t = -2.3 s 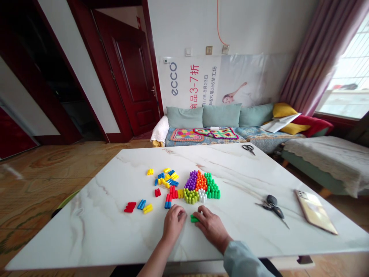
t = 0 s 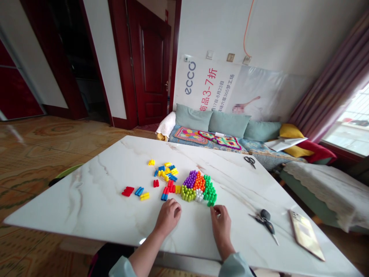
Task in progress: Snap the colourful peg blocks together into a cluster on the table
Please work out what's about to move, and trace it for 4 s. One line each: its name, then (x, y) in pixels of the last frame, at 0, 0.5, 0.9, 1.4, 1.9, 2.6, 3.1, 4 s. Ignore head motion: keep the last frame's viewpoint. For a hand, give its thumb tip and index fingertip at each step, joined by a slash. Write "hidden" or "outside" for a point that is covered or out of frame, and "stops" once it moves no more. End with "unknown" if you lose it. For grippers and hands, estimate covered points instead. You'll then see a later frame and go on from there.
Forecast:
yellow peg block: hidden hidden hidden hidden hidden (177, 171) (184, 171) (186, 172)
left hand: (178, 210)/(181, 211) (178, 209)/(181, 211) (177, 209)/(180, 193) (173, 198)/(174, 185) (173, 188)/(177, 178) (174, 174)/(176, 168) (181, 173)/(185, 172) (175, 170)/(179, 167)
right hand: (212, 207)/(212, 209) (204, 211)/(202, 212) (199, 212)/(199, 214) stops

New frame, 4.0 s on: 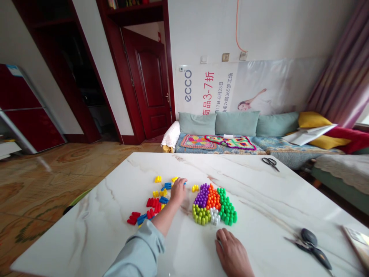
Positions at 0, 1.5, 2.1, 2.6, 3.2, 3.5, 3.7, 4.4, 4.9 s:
yellow peg block: hidden (182, 192) (196, 181) (198, 185) stops
yellow peg block: (157, 194) (157, 194) (157, 194) (157, 194) hidden hidden hidden (180, 199) (190, 196)
left hand: (183, 186)/(188, 181) (186, 194)/(182, 190) (195, 181)/(195, 179) (199, 178)/(197, 184) (171, 181)/(174, 177) (160, 197)/(164, 187) (161, 194)/(165, 190) (176, 203)/(181, 194) (185, 198)/(190, 194)

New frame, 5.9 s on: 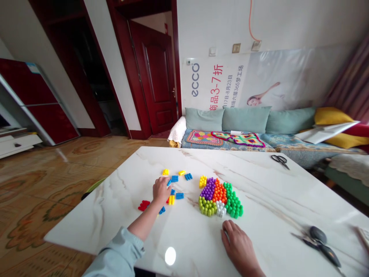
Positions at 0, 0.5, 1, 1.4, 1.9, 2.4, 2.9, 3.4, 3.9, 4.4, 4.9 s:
yellow peg block: (168, 184) (166, 184) (198, 188) (201, 185) (202, 185) (202, 185) hidden hidden hidden hidden hidden
yellow peg block: (182, 172) (182, 172) (182, 172) (182, 172) (185, 172) (186, 176) (192, 195) (193, 192) (198, 188) stops
yellow peg block: (165, 172) (165, 172) (165, 172) (165, 172) (165, 172) (165, 172) (165, 172) (165, 172) (165, 172) (165, 172) (174, 182)
left hand: (170, 186)/(171, 179) (164, 185)/(167, 181) (196, 190)/(199, 187) (198, 188)/(200, 185) (184, 176)/(186, 171) (185, 178)/(188, 176) (187, 194)/(194, 186) (193, 197)/(193, 190) (197, 193)/(196, 188) (179, 181)/(181, 175) (173, 173)/(172, 172)

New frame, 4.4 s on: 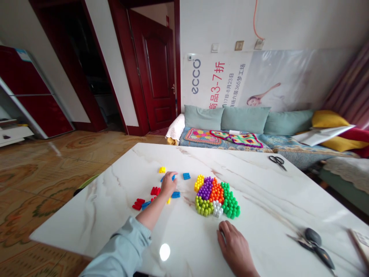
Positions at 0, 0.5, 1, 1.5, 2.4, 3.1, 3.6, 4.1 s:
yellow peg block: (162, 169) (170, 181) (181, 195) (187, 221) (192, 190) stops
yellow peg block: (169, 201) (169, 201) (169, 201) (169, 201) (169, 201) (169, 200) (169, 195) (185, 199)
left hand: (176, 179)/(178, 174) (170, 171)/(168, 170) (178, 199)/(185, 189) (185, 229)/(188, 220) (191, 195)/(194, 184) (171, 202)/(173, 195) (167, 198)/(170, 192) (181, 199)/(187, 197)

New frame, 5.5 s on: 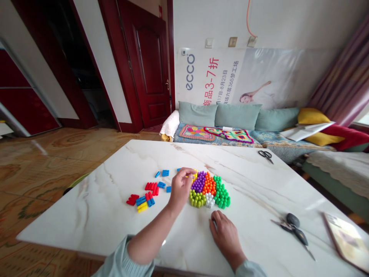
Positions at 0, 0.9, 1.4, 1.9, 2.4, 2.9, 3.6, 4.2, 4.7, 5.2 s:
yellow peg block: (142, 208) (142, 208) (142, 208) (142, 208) (156, 216) (150, 215) stops
red peg block: (133, 200) (133, 200) (133, 200) (136, 198) (147, 188) (145, 189) (160, 196) (160, 195) (159, 196) (158, 198)
blue peg block: (141, 201) (141, 201) (141, 201) (148, 202) (155, 203) (151, 204) stops

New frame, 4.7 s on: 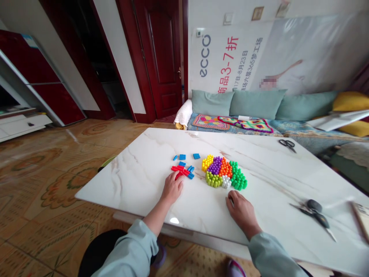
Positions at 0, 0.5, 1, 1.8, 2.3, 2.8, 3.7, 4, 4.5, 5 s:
red peg block: (178, 176) (177, 177) (190, 192) (195, 192) (195, 193) (187, 186) (191, 190) stops
red peg block: hidden hidden (199, 191) (211, 195) (210, 194) (195, 180) stops
left hand: (181, 182)/(186, 177) (175, 178)/(181, 171) (195, 188)/(194, 186) (197, 188)/(199, 194) (201, 191)/(199, 193) (191, 186)/(189, 182) (183, 163)/(180, 155) (197, 159)/(192, 151) (198, 159)/(195, 157) (196, 157)/(194, 158)
right hand: (229, 198)/(229, 200) (229, 198)/(229, 200) (228, 198)/(228, 200) (211, 197)/(214, 201) (212, 197)/(213, 193) (204, 192)/(203, 186) (204, 210)/(197, 199) stops

